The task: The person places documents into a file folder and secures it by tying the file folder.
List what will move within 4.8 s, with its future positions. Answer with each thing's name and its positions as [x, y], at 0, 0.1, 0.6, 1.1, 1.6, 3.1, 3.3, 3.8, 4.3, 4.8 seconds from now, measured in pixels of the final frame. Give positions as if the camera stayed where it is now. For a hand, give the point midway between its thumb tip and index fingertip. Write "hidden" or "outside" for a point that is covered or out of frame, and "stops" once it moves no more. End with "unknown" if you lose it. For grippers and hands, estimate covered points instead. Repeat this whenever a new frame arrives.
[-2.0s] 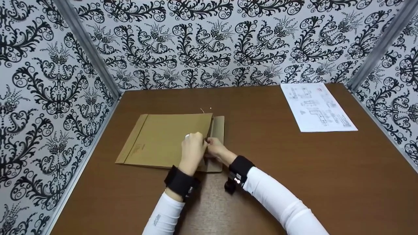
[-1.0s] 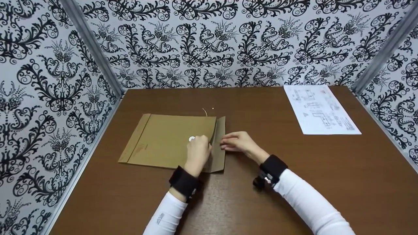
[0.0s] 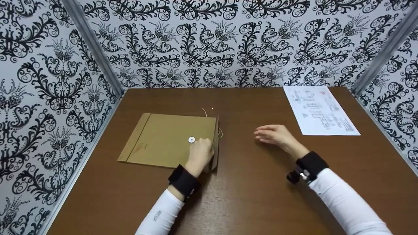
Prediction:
white printed documents: [320, 110] [320, 110] [320, 110] [321, 110] [317, 112] [275, 124] [271, 127] [261, 135] [260, 137] [260, 138]
left hand: [210, 151] [211, 152] [213, 151] [223, 150] [228, 151] [240, 161] [240, 160] [240, 160] stops
right hand: [260, 132] [268, 130] [310, 125] [323, 133] [320, 136] [280, 154] [276, 157] [265, 167] [261, 172] [260, 171]

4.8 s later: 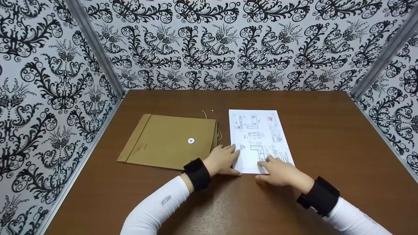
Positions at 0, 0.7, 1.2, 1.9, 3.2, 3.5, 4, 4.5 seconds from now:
white printed documents: [259, 140] [259, 143] [259, 143] [259, 142] [259, 141] [260, 137] [266, 125] [259, 119]
right hand: [259, 174] [279, 149] [285, 144] [287, 143] [280, 147] [281, 144] [289, 137] [281, 131]

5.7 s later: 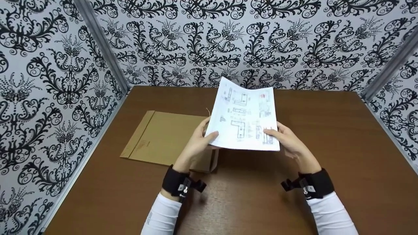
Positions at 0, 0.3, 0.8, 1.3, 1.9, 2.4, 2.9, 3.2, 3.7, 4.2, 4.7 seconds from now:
white printed documents: [244, 117] [242, 116] [239, 117] [246, 126] [250, 132] [251, 132] [253, 131] [253, 127] [254, 123] [249, 123] [247, 125]
left hand: [216, 126] [213, 124] [209, 122] [211, 127] [211, 131] [210, 132] [210, 128] [213, 128] [223, 131] [222, 130] [219, 130]
right hand: [264, 127] [265, 125] [268, 123] [275, 120] [286, 119] [290, 118] [293, 117] [295, 116] [296, 114] [291, 114] [289, 117]

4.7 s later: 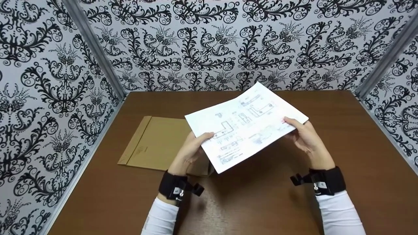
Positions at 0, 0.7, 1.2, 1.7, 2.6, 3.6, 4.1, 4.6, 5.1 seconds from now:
white printed documents: [243, 127] [239, 129] [243, 136] [245, 144] [246, 136] [254, 140] [257, 141] stops
left hand: [216, 133] [211, 134] [209, 136] [210, 141] [201, 134] [210, 148] [214, 151] [216, 155] [215, 157]
right hand: [285, 118] [288, 119] [286, 125] [280, 135] [277, 134] [281, 136] [284, 138] stops

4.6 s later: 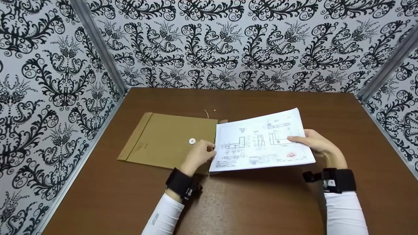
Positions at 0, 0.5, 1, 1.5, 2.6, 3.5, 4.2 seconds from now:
white printed documents: [260, 142] [261, 143] [260, 143] [259, 144] [257, 143] [255, 140] [251, 139]
left hand: [217, 154] [216, 156] [216, 157] [215, 151] [211, 154] [205, 150] [204, 149]

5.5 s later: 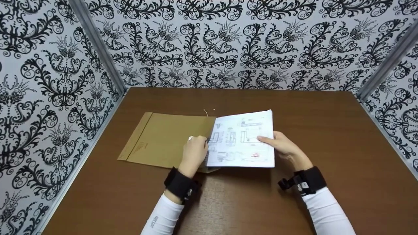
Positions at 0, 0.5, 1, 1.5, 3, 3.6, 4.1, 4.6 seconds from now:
white printed documents: [233, 140] [231, 141] [227, 140] [224, 140] [222, 142] [222, 143] [219, 142] [215, 142]
right hand: [257, 139] [249, 139] [238, 136] [230, 136] [223, 139] [229, 141] [222, 141] [215, 141]

